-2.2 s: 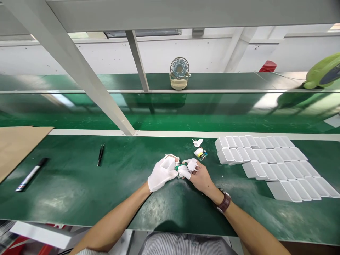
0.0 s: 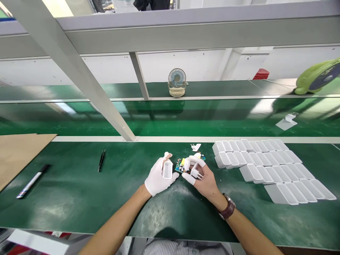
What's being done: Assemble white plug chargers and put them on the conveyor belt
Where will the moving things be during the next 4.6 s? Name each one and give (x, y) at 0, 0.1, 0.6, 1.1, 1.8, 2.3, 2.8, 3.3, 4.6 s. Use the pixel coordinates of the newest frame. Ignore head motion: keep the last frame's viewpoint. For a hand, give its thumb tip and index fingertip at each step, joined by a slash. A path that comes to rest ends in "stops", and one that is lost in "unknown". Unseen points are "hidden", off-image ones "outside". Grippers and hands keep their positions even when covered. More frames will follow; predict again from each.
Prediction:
white plastic charger housing: (167, 169) (168, 169) (170, 173) (170, 174) (170, 175) (170, 175) (171, 175) stops
circuit board with white plug cap: (183, 166) (183, 166) (177, 174) (176, 175) (176, 176) (176, 175) (177, 175) (177, 174) (172, 169)
left hand: (174, 173)/(171, 157) (175, 173)/(172, 159) (175, 174)/(176, 168) (175, 176)/(177, 161) (175, 177)/(174, 156) (175, 174)/(174, 156) (177, 176)/(176, 157) (182, 179)/(179, 161) (172, 177)/(177, 163)
right hand: (185, 175)/(188, 160) (186, 176)/(191, 159) (183, 184)/(181, 167) (182, 185)/(179, 168) (182, 186)/(179, 169) (183, 188)/(179, 170) (182, 187)/(179, 169) (181, 183)/(186, 160) (181, 181)/(174, 175)

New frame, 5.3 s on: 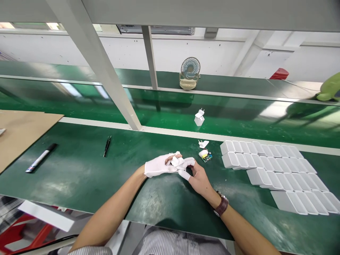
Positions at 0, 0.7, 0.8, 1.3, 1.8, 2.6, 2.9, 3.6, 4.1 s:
white plastic charger housing: (177, 165) (187, 177) (197, 181) (243, 197) (191, 182) (176, 175) (177, 175) (184, 172) (183, 171)
circuit board with white plug cap: (177, 162) (188, 172) (198, 175) (248, 194) (192, 177) (174, 171) (175, 171) hidden hidden
left hand: (179, 171)/(183, 162) (168, 150)/(171, 146) (167, 146)/(167, 143) (178, 170)/(181, 158) (171, 158)/(177, 148) (180, 171)/(182, 158) (180, 170)/(182, 157) (189, 180)/(186, 158) (188, 180)/(186, 154)
right hand: (182, 171)/(183, 168) (181, 177)/(175, 169) (180, 179)/(174, 171) (184, 179)/(179, 172) (186, 176)/(180, 169) (183, 179)/(180, 169) (184, 180)/(179, 171) (192, 165)/(184, 166) (192, 165)/(185, 165)

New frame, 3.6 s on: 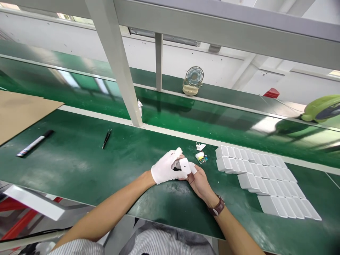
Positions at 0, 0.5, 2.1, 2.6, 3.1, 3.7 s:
white plastic charger housing: (184, 166) (183, 166) (314, 190) outside outside outside
circuit board with white plug cap: hidden hidden (329, 190) outside outside outside
left hand: (185, 178)/(184, 157) (185, 178)/(184, 153) (184, 169)/(180, 157) (176, 132)/(173, 126) unknown
right hand: (189, 164)/(182, 164) (189, 164)/(182, 163) (190, 172)/(186, 165) (190, 171)/(188, 164) (189, 171)/(186, 166) (210, 158)/(203, 153)

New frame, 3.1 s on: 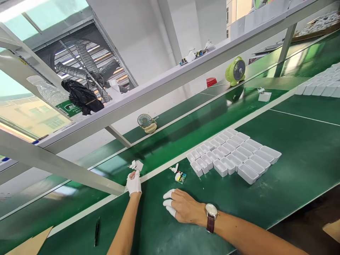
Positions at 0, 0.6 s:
right hand: (168, 209)/(164, 206) (171, 186)/(167, 184)

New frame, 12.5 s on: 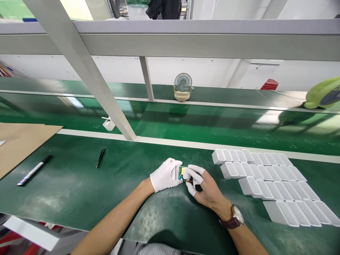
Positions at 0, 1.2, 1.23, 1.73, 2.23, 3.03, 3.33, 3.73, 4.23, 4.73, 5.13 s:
circuit board with white plug cap: (183, 173) (182, 174) (183, 175) (183, 173) (183, 173) (182, 176) (176, 169) (173, 169) (172, 171) (172, 158) (169, 166)
white plastic charger housing: (176, 173) (176, 175) (176, 175) (177, 175) (177, 175) (181, 173) (180, 167) (178, 167) (176, 170) (175, 163) (177, 169)
right hand: (191, 182)/(188, 170) (190, 184)/(184, 171) (190, 184)/(184, 172) (190, 183)/(184, 172) (190, 183)/(185, 171) (190, 183)/(189, 169) (191, 177)/(187, 166) (187, 178)/(182, 168) (184, 179)/(178, 170) (185, 172)/(181, 165) (181, 177)/(175, 170)

